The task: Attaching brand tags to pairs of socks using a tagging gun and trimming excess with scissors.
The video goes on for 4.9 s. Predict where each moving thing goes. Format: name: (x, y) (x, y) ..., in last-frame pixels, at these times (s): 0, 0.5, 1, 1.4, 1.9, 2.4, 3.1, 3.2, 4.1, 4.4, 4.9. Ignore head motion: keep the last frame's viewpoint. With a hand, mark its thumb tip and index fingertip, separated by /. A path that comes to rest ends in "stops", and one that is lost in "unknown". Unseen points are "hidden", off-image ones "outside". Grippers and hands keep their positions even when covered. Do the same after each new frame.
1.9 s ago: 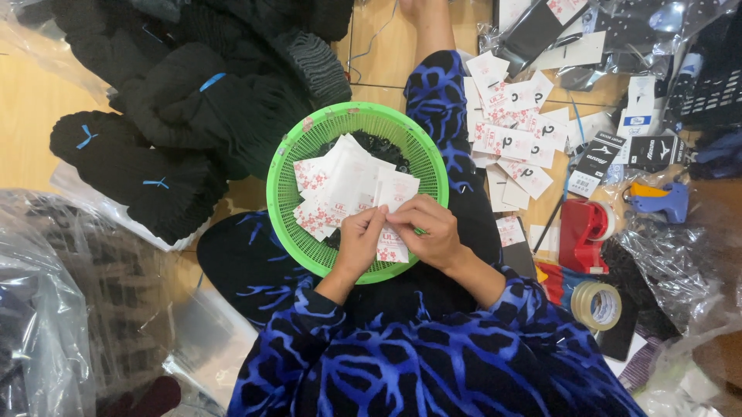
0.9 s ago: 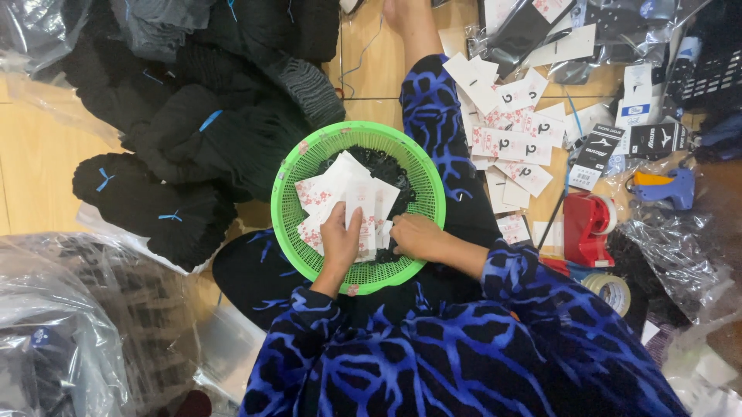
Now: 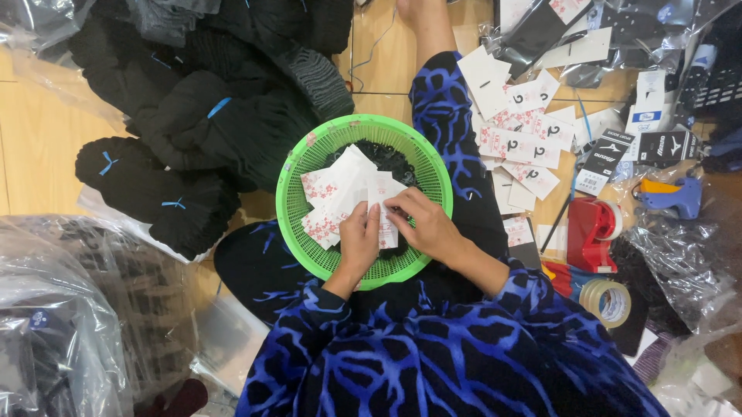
white floral brand tag: (381, 210) (389, 209) (398, 202) (525, 95) (525, 95) (525, 95) (525, 95) (525, 95) hidden hidden hidden
white floral brand tag: hidden hidden hidden (372, 199) (374, 201) (386, 207) (401, 209) (415, 188) (542, 119) stops
white floral brand tag: hidden hidden hidden hidden hidden hidden hidden hidden (373, 196) (383, 202) (393, 200)
left hand: (377, 207)/(381, 218) (378, 210)/(387, 208) (377, 199)/(393, 192) (382, 227)/(365, 201) (374, 224)/(357, 199) (378, 217)/(383, 208) (390, 216)/(397, 190) (394, 208)/(395, 178) (372, 204)/(365, 209) (371, 197)/(380, 203) (393, 204)/(395, 202)
right hand: (390, 214)/(385, 206) (391, 211)/(393, 207) (398, 204)/(401, 198) (407, 221)/(404, 206) (411, 196)/(406, 189) (392, 200)/(393, 200) (398, 211)/(401, 209) (416, 194)/(417, 194) (416, 207)/(416, 196) (424, 208)/(420, 197) (400, 197)/(402, 187)

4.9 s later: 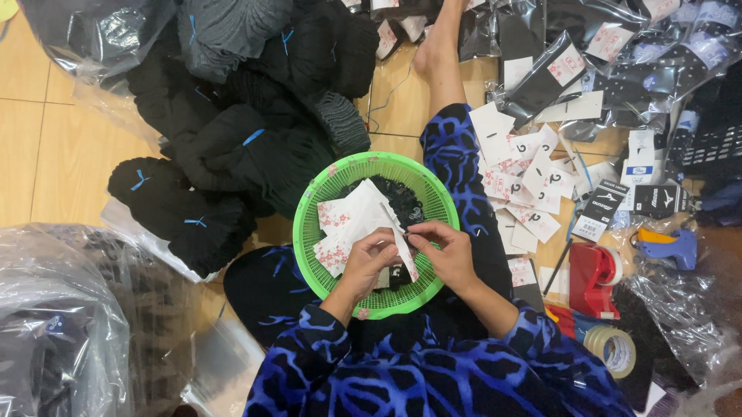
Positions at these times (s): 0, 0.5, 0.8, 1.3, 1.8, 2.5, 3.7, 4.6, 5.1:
white floral brand tag: (400, 241) (397, 242) (399, 250) (426, 244) (508, 165) (508, 165) (508, 165) hidden hidden
white floral brand tag: hidden hidden hidden (401, 255) (378, 243) (394, 244) (401, 261) (475, 172) (477, 166)
left hand: (400, 245)/(402, 243) (388, 241)/(370, 208) (391, 244)/(399, 255) (397, 238)/(407, 248) (381, 247)/(362, 220) (388, 243)/(397, 250) (392, 262)/(402, 262) (385, 273)/(368, 244) (370, 255)/(366, 247)
right hand: (407, 238)/(409, 229) (397, 251)/(401, 237) (401, 249)/(398, 250) (428, 244)/(427, 245) (408, 281)/(411, 272) (405, 239)/(397, 235) (400, 263)/(403, 262) (440, 220)/(440, 219) (421, 245)/(410, 237)

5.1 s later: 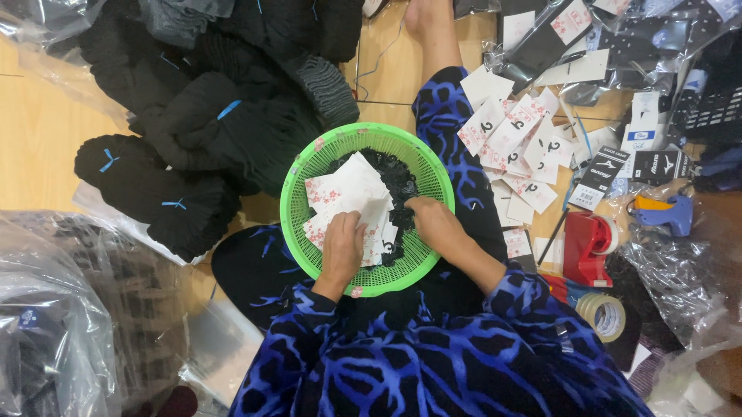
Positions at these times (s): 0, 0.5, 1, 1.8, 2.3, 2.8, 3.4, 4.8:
white floral brand tag: (371, 214) (393, 220) (400, 227) (540, 112) stops
white floral brand tag: hidden hidden hidden (355, 211) (363, 212) (377, 213) (374, 224) (416, 216)
left hand: (365, 224)/(361, 216) (393, 221)/(393, 214) (389, 229)/(399, 223) (366, 234)/(346, 209) (360, 217)/(354, 220) (377, 215)/(380, 216) (357, 217)/(387, 217) (384, 214)/(398, 222)
right hand: (420, 212)/(408, 204) (397, 209)/(398, 204) (396, 226)/(397, 227) (408, 204)/(403, 202) (402, 206)/(401, 198) (387, 223)/(389, 215) (387, 228)/(390, 221) (421, 220)/(421, 219)

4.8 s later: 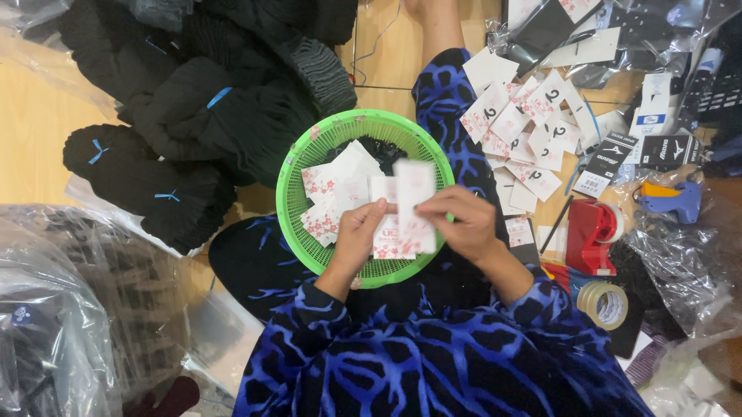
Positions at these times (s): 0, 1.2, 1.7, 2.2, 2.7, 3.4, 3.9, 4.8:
white floral brand tag: (415, 206) (499, 91) stops
white floral brand tag: (386, 218) (382, 205) (388, 209) (399, 225) (516, 127) stops
white floral brand tag: hidden hidden hidden hidden (352, 207) (367, 215) (383, 210) (391, 223)
left hand: (382, 203)/(397, 211) (376, 207)/(384, 208) (383, 211)/(383, 218) (393, 227)/(401, 211) (372, 230)/(338, 208) (359, 209)/(361, 214) (376, 210)/(378, 208) (379, 212)/(388, 231)
right hand: (420, 210)/(420, 209) (407, 209)/(398, 200) (408, 208)/(404, 198) (399, 227)/(403, 221) (426, 176)/(425, 175) (385, 207)/(383, 201) (397, 208)/(393, 202) (389, 224)/(385, 224)

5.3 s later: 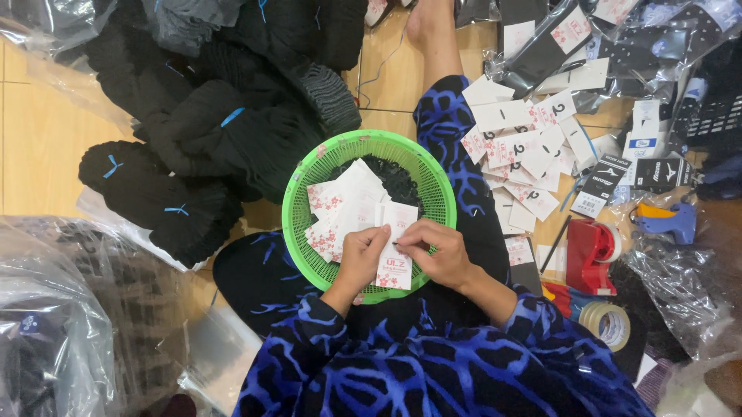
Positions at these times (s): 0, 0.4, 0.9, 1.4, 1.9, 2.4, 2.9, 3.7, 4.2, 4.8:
white floral brand tag: (397, 246) (531, 141) (511, 147) (511, 147) (511, 147) hidden hidden hidden hidden hidden
white floral brand tag: hidden (357, 223) (364, 225) (374, 226) (392, 242) (491, 131) (509, 151) (509, 151) (509, 151) hidden
white floral brand tag: hidden hidden hidden hidden hidden (364, 223) (369, 217) (387, 223) (396, 238) (515, 115)
left hand: (385, 230)/(387, 254) (361, 243)/(332, 192) (357, 219)/(361, 221) (376, 225)/(387, 205) (384, 228)/(397, 241) (372, 229)/(337, 185) (367, 222)/(368, 218) (377, 227)/(381, 226) (387, 245)/(396, 227) (362, 247)/(341, 219)
right hand: (400, 245)/(401, 245) (457, 186)/(458, 179) (414, 217)/(412, 213) (396, 225)/(393, 212) (390, 240)/(393, 241) (423, 199)/(419, 196) (412, 216)/(409, 208) (414, 222)/(405, 213) (397, 240)/(399, 235) (407, 241)/(399, 226)

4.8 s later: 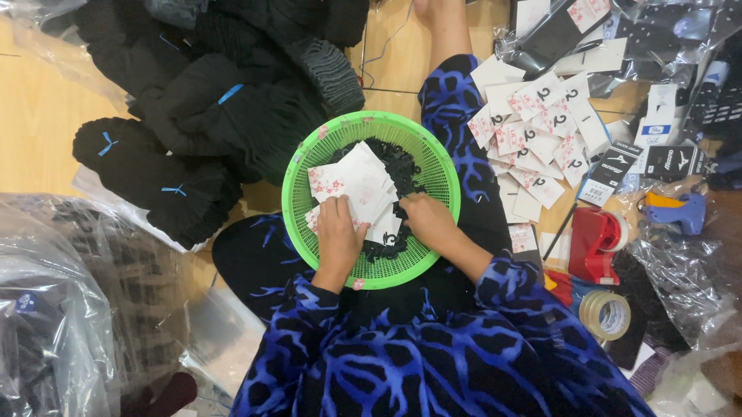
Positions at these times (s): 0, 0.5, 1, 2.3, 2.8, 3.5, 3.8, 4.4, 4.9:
white floral brand tag: (366, 199) (376, 204) (400, 226) (547, 118) (516, 119) stops
white floral brand tag: hidden hidden hidden (374, 199) (374, 199) (368, 194) (366, 194) (355, 181) (381, 207)
left hand: (367, 227)/(346, 198) (374, 216)/(362, 213) (401, 228)/(400, 207) (381, 226)/(361, 199) (370, 233)/(354, 210) (367, 222)/(351, 204) (368, 219)/(346, 200) (341, 191)/(337, 195) (377, 205)/(378, 203)
right hand: (412, 222)/(405, 207) (408, 197)/(408, 183) (405, 203)/(407, 186) (439, 168)/(438, 165) (417, 202)/(414, 200) (414, 202)/(404, 197) (416, 199)/(407, 193) (403, 198)/(399, 190) (401, 202)/(399, 195)

